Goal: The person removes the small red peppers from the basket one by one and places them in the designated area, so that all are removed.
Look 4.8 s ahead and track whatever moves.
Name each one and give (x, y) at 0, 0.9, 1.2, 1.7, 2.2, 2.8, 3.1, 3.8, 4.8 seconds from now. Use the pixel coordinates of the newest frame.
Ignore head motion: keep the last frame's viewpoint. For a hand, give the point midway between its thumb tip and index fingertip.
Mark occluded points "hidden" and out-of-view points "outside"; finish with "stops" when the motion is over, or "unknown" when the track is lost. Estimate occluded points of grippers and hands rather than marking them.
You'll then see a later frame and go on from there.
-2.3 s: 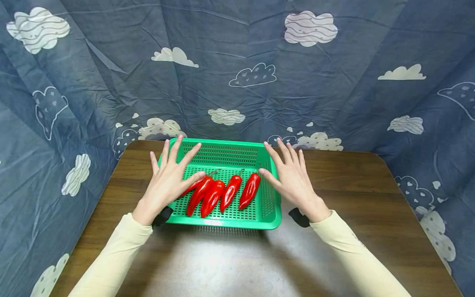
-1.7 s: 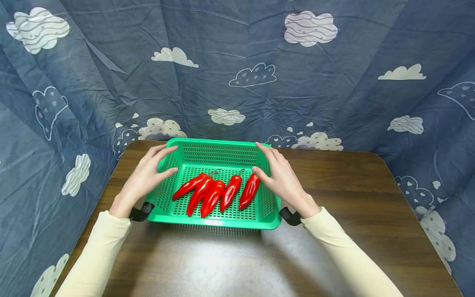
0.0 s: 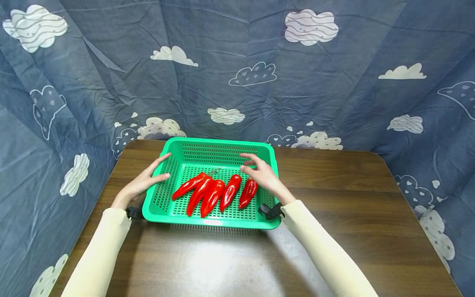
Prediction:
small red pepper: (231, 192) (231, 192) (231, 192) (229, 192) (229, 193) (226, 194) (228, 192) (230, 184) (244, 180)
right hand: (247, 161) (243, 166) (241, 171) (236, 175) (233, 180) (233, 185) (233, 184) (233, 175) (247, 165)

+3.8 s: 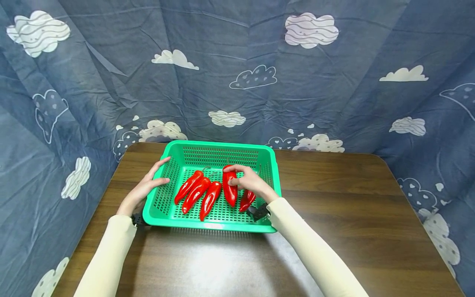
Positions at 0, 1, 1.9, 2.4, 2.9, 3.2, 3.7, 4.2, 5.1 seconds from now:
small red pepper: (230, 186) (245, 182) (265, 178) (278, 179) (287, 180) (292, 181) (296, 186) (296, 193) (293, 195)
right hand: (233, 177) (248, 168) (269, 164) (282, 164) (291, 166) (296, 167) (300, 173) (299, 181) (295, 184)

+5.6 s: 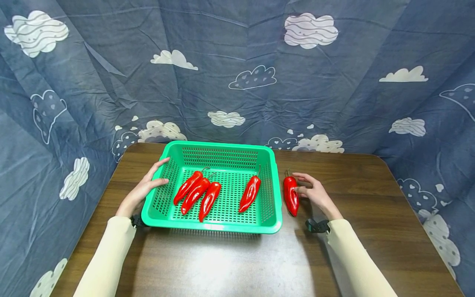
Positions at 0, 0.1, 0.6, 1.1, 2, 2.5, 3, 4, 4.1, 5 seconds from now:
small red pepper: (251, 193) (251, 193) (251, 193) (251, 193) (251, 193) (251, 193) (251, 193) (252, 197) (252, 197) (249, 202)
right hand: (300, 181) (302, 180) (304, 173) (297, 167) (271, 161) (259, 165) (256, 169) (249, 179) (249, 181) (246, 193)

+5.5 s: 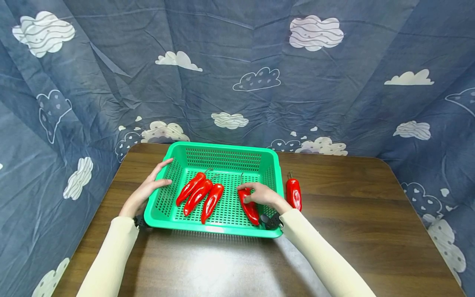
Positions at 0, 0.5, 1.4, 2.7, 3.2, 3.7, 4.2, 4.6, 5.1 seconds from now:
small red pepper: (249, 206) (247, 209) (243, 199) (258, 189) (267, 186) (279, 185) (289, 185) (298, 187) (304, 189)
right hand: (249, 195) (247, 197) (247, 186) (261, 175) (271, 172) (284, 170) (295, 170) (303, 172) (311, 174)

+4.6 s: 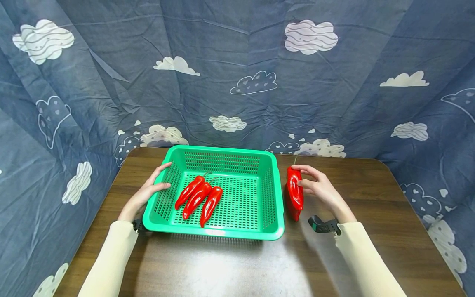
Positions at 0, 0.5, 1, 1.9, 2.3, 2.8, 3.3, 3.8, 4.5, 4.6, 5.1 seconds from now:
small red pepper: (295, 189) (302, 191) (308, 192) (308, 200) stops
right hand: (301, 173) (309, 176) (315, 179) (313, 186) (311, 187) (317, 181) (309, 173) (289, 169) (258, 170) (254, 171) (238, 178)

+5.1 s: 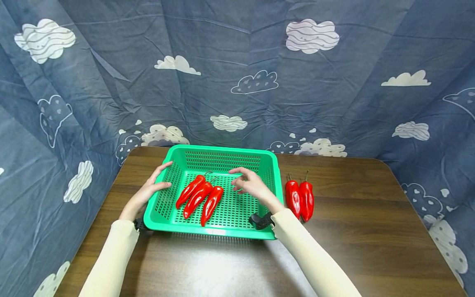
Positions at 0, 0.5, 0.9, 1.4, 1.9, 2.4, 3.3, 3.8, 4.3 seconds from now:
small red pepper: (212, 205) (212, 205) (212, 205) (211, 207) (214, 203) (216, 197) (229, 187) (239, 184) (253, 183)
right hand: (239, 177) (231, 183) (226, 190) (221, 194) (223, 192) (225, 185) (235, 175) (245, 173) (259, 170)

